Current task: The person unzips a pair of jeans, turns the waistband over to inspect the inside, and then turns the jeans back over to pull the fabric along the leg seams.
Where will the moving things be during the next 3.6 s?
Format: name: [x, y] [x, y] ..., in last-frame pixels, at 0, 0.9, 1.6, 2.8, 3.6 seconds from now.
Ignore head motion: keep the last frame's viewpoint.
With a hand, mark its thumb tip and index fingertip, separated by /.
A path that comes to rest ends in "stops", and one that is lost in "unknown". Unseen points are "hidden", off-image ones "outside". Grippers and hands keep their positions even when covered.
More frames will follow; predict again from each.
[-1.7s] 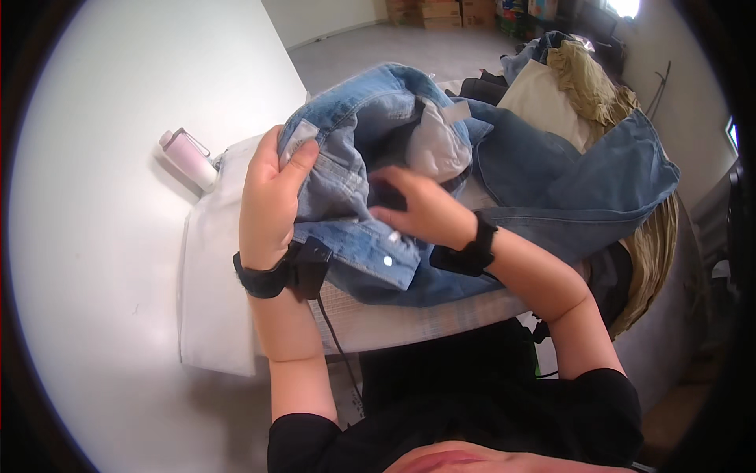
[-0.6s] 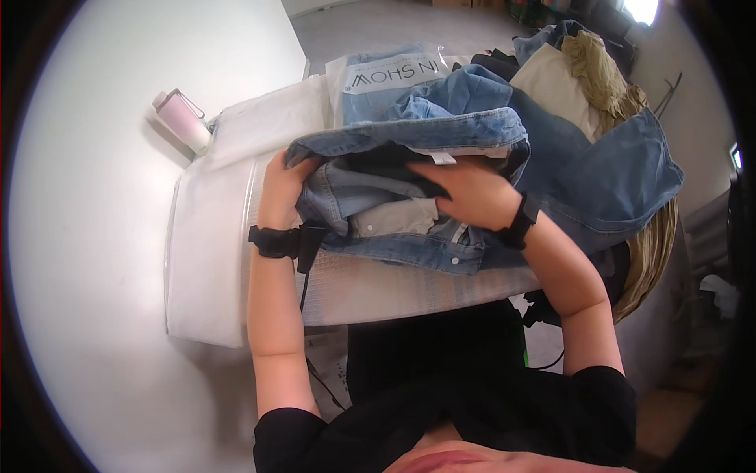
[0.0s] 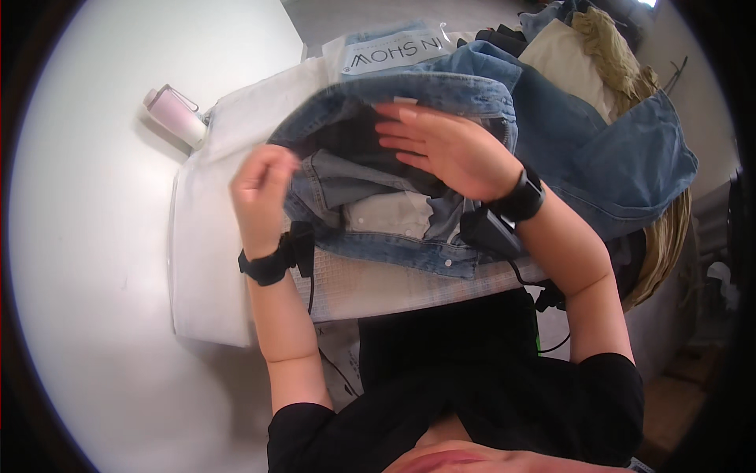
light blue jeans: [526, 160] [506, 179] [509, 164] [513, 168] [513, 169]
left hand: [287, 152]/[282, 146] [337, 174]/[321, 149] [317, 161]/[305, 158] [257, 163]/[307, 156] [323, 150]/[349, 152]
right hand: [416, 114]/[388, 108] [405, 168]/[397, 156] [412, 138]/[405, 138] [398, 146]/[397, 143] [402, 139]/[398, 141]

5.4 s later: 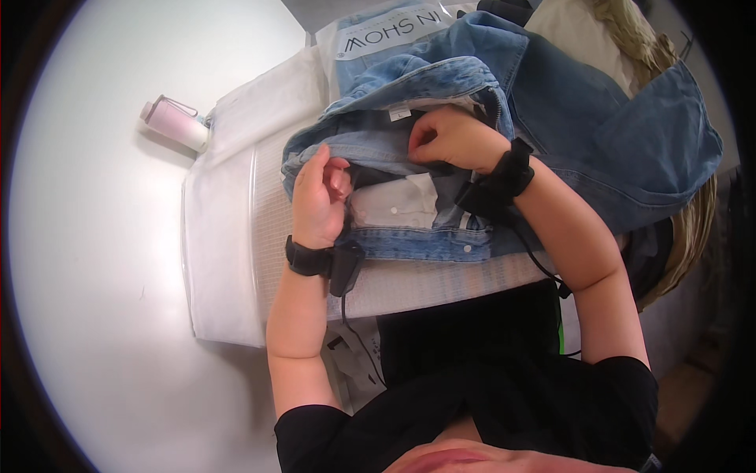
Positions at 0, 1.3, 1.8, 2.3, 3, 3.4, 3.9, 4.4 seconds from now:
light blue jeans: [534, 148] [499, 187] [430, 198] [421, 201] [452, 202] [445, 216] [449, 204] [446, 205]
left hand: [325, 143]/[342, 161] [334, 237]/[338, 220] [250, 276]/[255, 274] [271, 284]/[271, 284] [294, 302]/[290, 295] [322, 314]/[310, 302] [341, 310]/[330, 306] [314, 314]/[317, 304]
right hand: [419, 154]/[419, 147] [433, 22]/[439, 14] [247, 132]/[235, 100] [552, 222]/[552, 184] [608, 163]/[605, 148] [533, 269]/[515, 232] [517, 271]/[505, 234] [524, 264]/[506, 234]

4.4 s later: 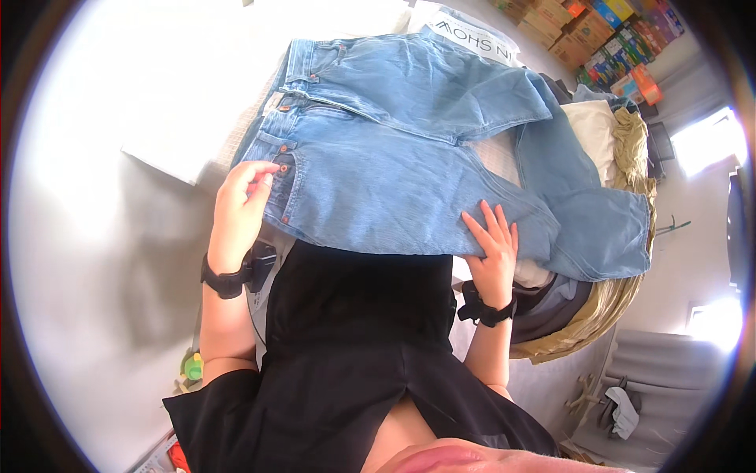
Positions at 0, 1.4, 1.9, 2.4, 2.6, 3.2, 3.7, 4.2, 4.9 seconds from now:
light blue jeans: [449, 154] [448, 151] [450, 152] [451, 150] [451, 154] [431, 154] [483, 158] [502, 175] [468, 162]
left hand: [273, 175]/[281, 168] [303, 173]/[295, 173] [271, 160]/[276, 147] [269, 157]/[277, 148] [255, 176]/[263, 184] [270, 210]/[273, 220] [255, 185]/[261, 189] [243, 160]/[261, 158] [286, 135]/[307, 145]

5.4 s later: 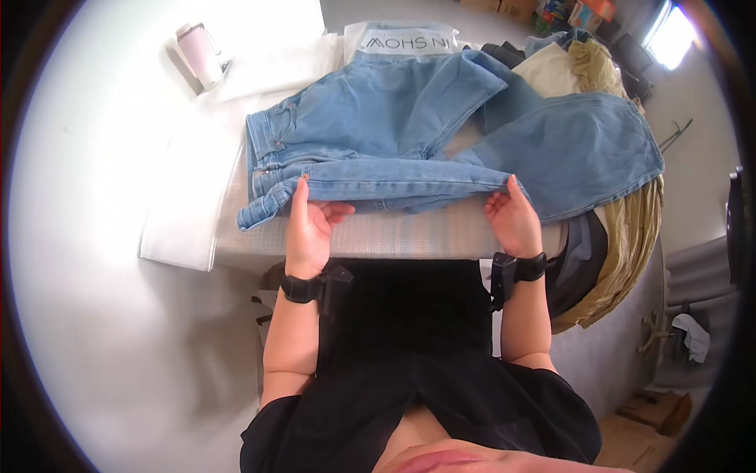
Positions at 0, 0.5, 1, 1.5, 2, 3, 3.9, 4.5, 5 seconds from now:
light blue jeans: [425, 166] [415, 169] [423, 158] [422, 160] [411, 160] [410, 159] [422, 164] stops
left hand: [307, 177]/[335, 175] [301, 206]/[317, 186] [263, 196]/[280, 171] [277, 205]/[295, 171] [285, 213]/[311, 180] [294, 216]/[297, 183] [337, 225]/[338, 209] [337, 214]/[341, 207] [375, 223]/[370, 202]
right hand: [517, 170]/[505, 178] [470, 181]/[458, 187] [485, 187]/[475, 177] [483, 185]/[472, 176] [424, 196]/[413, 213] [427, 200]/[418, 213] [420, 206]/[413, 216] [416, 210]/[411, 221] [412, 215]/[408, 221]

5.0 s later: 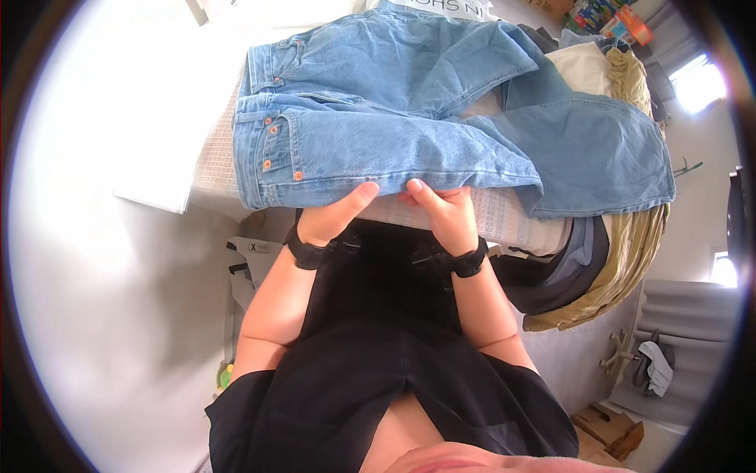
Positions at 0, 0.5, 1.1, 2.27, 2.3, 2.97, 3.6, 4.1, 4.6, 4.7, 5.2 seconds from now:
left hand: [373, 182]/[370, 159] [366, 179]/[367, 168] [344, 179]/[350, 167] [372, 187]/[369, 164] [373, 187]/[370, 162] [375, 189]/[371, 164] [316, 154]/[299, 128] [288, 136]/[290, 123] [373, 175]/[393, 170] [351, 166]/[358, 152] [360, 182]/[371, 160]
right hand: [414, 180]/[407, 186] [410, 191]/[406, 184] [432, 179]/[432, 166] [408, 195]/[421, 160] [406, 196]/[420, 160] [412, 191]/[418, 174] [432, 173]/[426, 166] [428, 166]/[426, 159] [431, 166]/[430, 157] stops

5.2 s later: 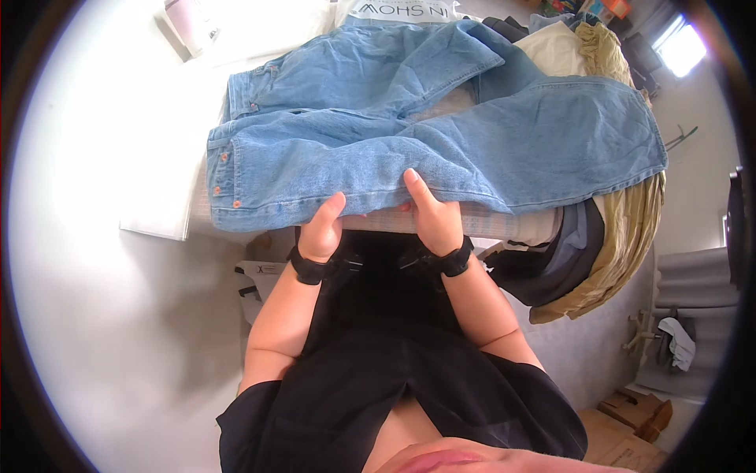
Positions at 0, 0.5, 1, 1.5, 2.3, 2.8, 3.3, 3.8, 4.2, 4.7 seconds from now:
left hand: [341, 194]/[350, 172] [347, 193]/[356, 174] [365, 196]/[370, 181] [365, 195]/[368, 184] [352, 177]/[366, 173] [350, 187]/[367, 178] [366, 185]/[370, 172] [357, 179]/[366, 171] [369, 185]/[372, 174] [369, 186]/[370, 180]
right hand: [411, 171]/[408, 163] [431, 172]/[427, 153] [399, 191]/[403, 186] [397, 194]/[401, 174] [413, 177]/[403, 176] [423, 171]/[403, 178] [394, 190]/[396, 192] stops

